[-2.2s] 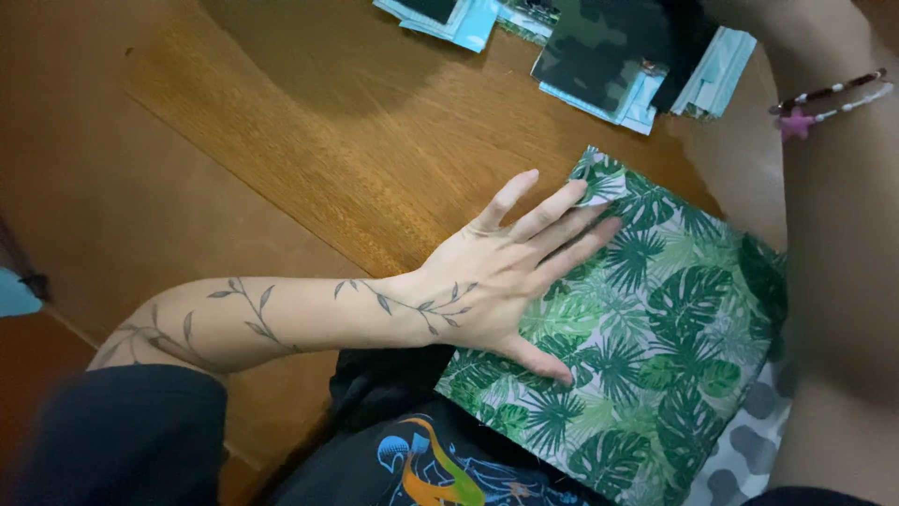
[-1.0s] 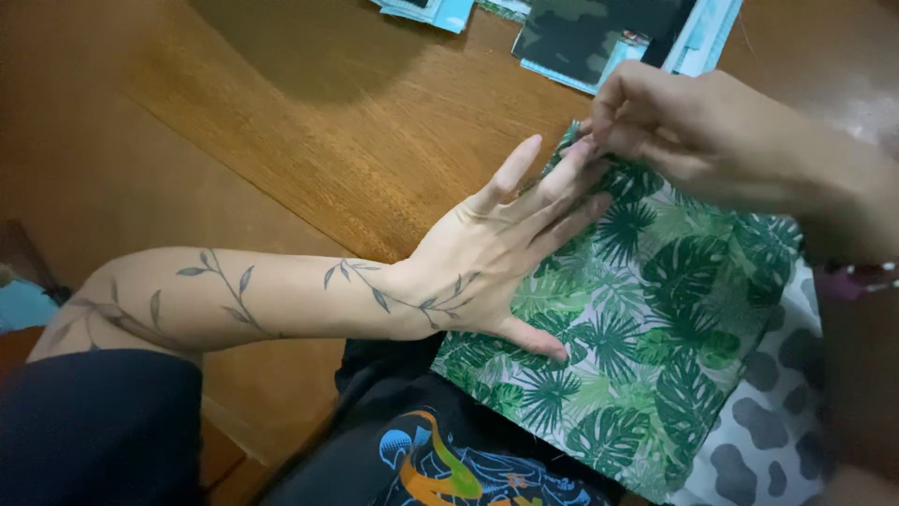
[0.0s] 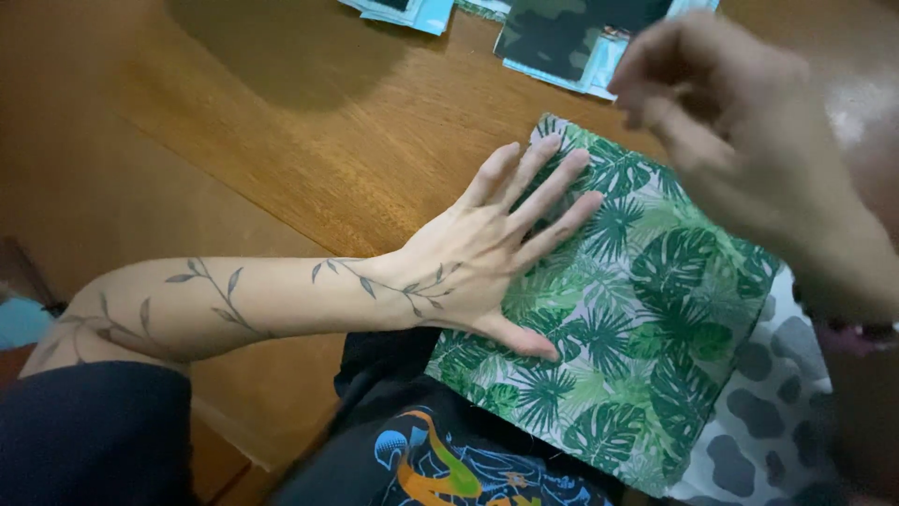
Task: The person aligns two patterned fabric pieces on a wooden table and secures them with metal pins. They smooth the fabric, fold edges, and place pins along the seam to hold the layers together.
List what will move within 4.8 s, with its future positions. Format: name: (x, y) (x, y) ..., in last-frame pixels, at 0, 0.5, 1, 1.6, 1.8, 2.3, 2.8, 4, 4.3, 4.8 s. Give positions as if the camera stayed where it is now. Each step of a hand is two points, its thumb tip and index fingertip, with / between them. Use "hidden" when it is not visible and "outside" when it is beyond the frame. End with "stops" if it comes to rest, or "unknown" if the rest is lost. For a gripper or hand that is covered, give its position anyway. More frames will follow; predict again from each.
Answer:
metal sewing pin: hidden hidden hidden (583, 164) (585, 162) (582, 164) (584, 163) (574, 145) hidden hidden
left hand: (557, 366)/(601, 193) (551, 359)/(605, 189) (566, 282)/(557, 153) (546, 249)/(547, 158) (546, 252)/(554, 142) (558, 269)/(565, 169) (551, 295)/(574, 169) (543, 303)/(561, 213) (554, 227)/(551, 146) (577, 224)/(569, 210)
right hand: (625, 90)/(623, 92) (599, 154)/(595, 148) (602, 160)/(602, 152) (602, 160)/(600, 159) (601, 159)/(602, 159) (603, 154)/(605, 154) (597, 159)/(599, 159) (580, 158)/(636, 116) (592, 159)/(603, 144) (604, 175)/(614, 172)

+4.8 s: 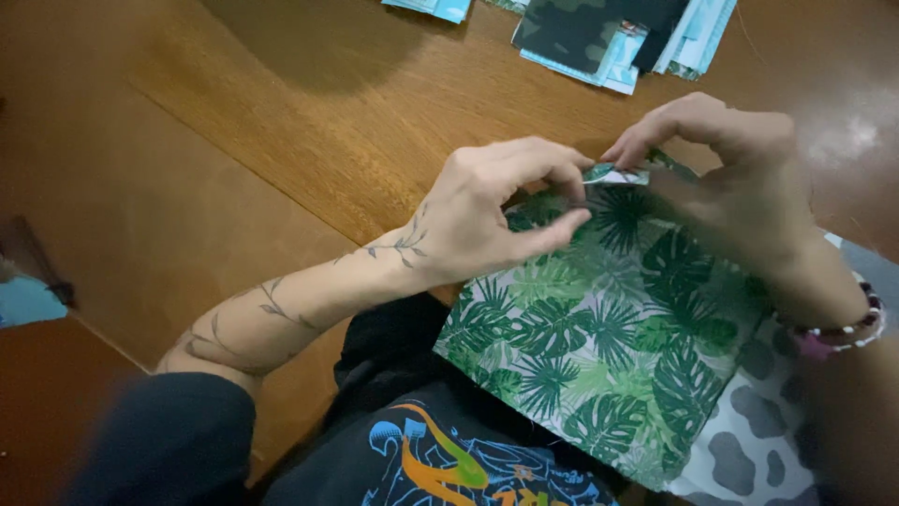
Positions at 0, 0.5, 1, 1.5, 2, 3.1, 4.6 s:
metal sewing pin: hidden hidden hidden hidden hidden (607, 159) (623, 171)
left hand: (584, 217)/(577, 202) (567, 192)/(594, 159) (582, 145)/(588, 153) (589, 138)/(611, 147) (587, 134)/(591, 138) (602, 150)/(609, 125) (606, 140)/(623, 135)
right hand: (613, 171)/(623, 169) (628, 151)/(637, 172) (609, 159)/(671, 156) (616, 160)/(684, 114) (613, 155)/(639, 145) (621, 159)/(640, 149) (628, 161)/(636, 163)

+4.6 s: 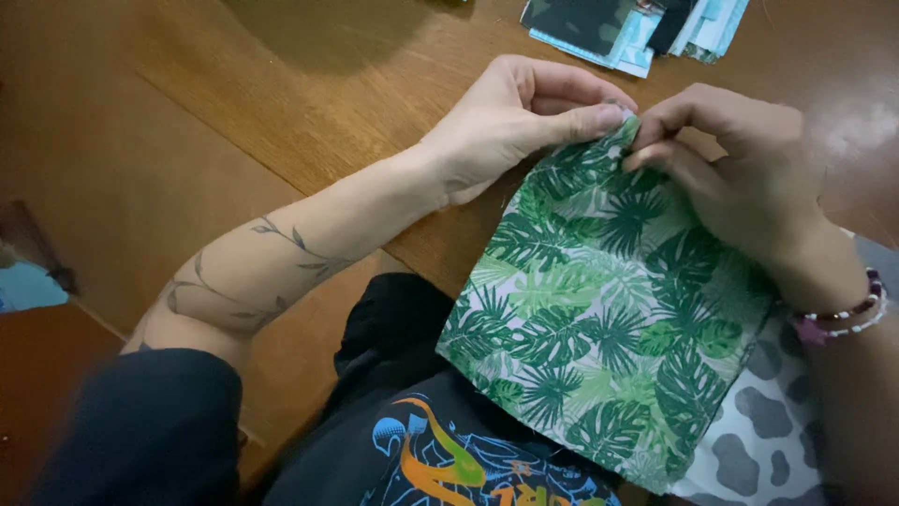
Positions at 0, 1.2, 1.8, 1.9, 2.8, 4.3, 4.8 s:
green leaf-print fabric: (612, 298) (618, 281) (613, 291) (613, 292) (597, 311) (595, 292) (606, 278)
metal sewing pin: (625, 155) (635, 126) hidden hidden hidden hidden hidden
left hand: (618, 124)/(632, 117) (598, 85)/(603, 76) (587, 205)/(592, 134) (580, 208)/(581, 173) (544, 185)/(565, 172) (523, 204)/(521, 176) (508, 208)/(491, 177)
right hand: (630, 144)/(640, 147) (630, 151)/(658, 91) (631, 137)/(648, 126) (637, 136)/(651, 127) (652, 222)/(659, 220) (587, 88)/(602, 97) (549, 182)/(528, 132)

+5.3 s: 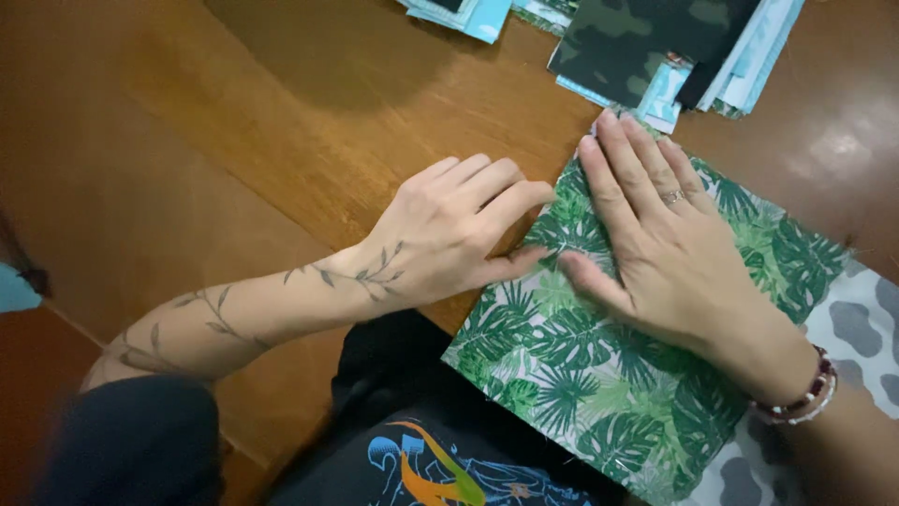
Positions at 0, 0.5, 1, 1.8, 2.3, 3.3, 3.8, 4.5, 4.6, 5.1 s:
green leaf-print fabric: (641, 309) (640, 320) (640, 320) (642, 337) (645, 316) (634, 322) stops
left hand: (550, 241)/(542, 199) (532, 275)/(536, 215) (542, 269)/(547, 259) (534, 343)/(620, 185) (529, 353)/(625, 169) (509, 345)/(616, 182) (496, 347)/(617, 185) (508, 348)/(625, 177) stops
right hand: (560, 257)/(582, 142) (541, 285)/(543, 161) (533, 279)/(517, 182) (581, 233)/(670, 94) (607, 265)/(639, 153) (584, 326)/(593, 232) (490, 461)/(476, 352) (637, 321)/(756, 222) (638, 315)/(773, 224) (655, 301)/(799, 232)

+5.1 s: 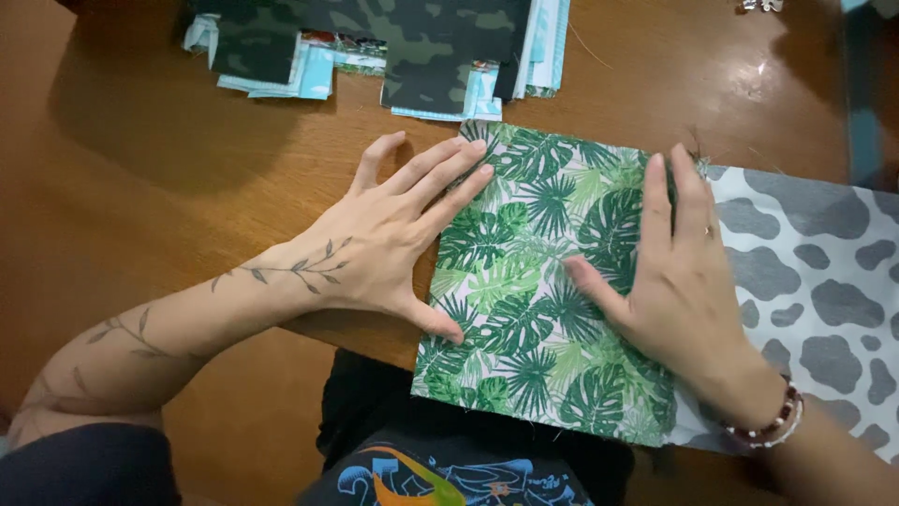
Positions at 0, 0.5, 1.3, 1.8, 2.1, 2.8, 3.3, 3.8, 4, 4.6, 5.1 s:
metal sewing pin: hidden hidden hidden hidden hidden (472, 133) (466, 134) (467, 141) (467, 143) (469, 160) (466, 166)
left hand: (459, 351)/(490, 167) (459, 352)/(492, 168) (457, 355)/(487, 173) (456, 355)/(483, 177) (456, 351)/(480, 176) (474, 267)/(465, 180) (471, 223)/(459, 178) (467, 212)/(457, 174) (465, 206)/(459, 176) (457, 189)/(461, 182) (456, 187)/(466, 178)
right hand: (570, 259)/(654, 155) (574, 260)/(649, 165) (568, 245)/(601, 166) unknown

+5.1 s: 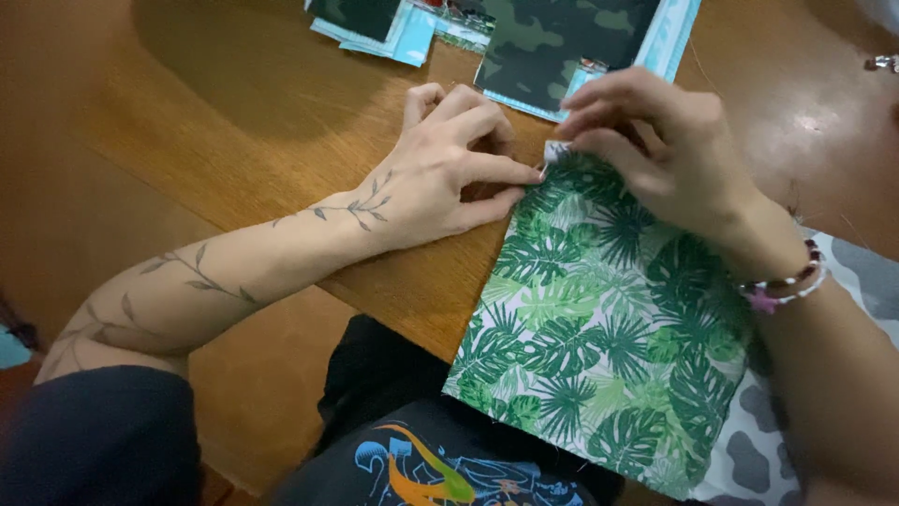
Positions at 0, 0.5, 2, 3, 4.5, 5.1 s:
green leaf-print fabric: (612, 315) (611, 318) (631, 342) (625, 362) (615, 320) (615, 320)
left hand: (527, 188)/(541, 182) (535, 214)/(525, 203) (576, 257)/(582, 243) (606, 224)/(602, 227) (623, 342)/(692, 233) (609, 382)/(692, 231)
right hand: (574, 139)/(569, 107) (563, 186)/(565, 146) (636, 266)/(602, 258) (632, 229)/(645, 216) (637, 347)/(707, 214) (635, 339)/(717, 210)

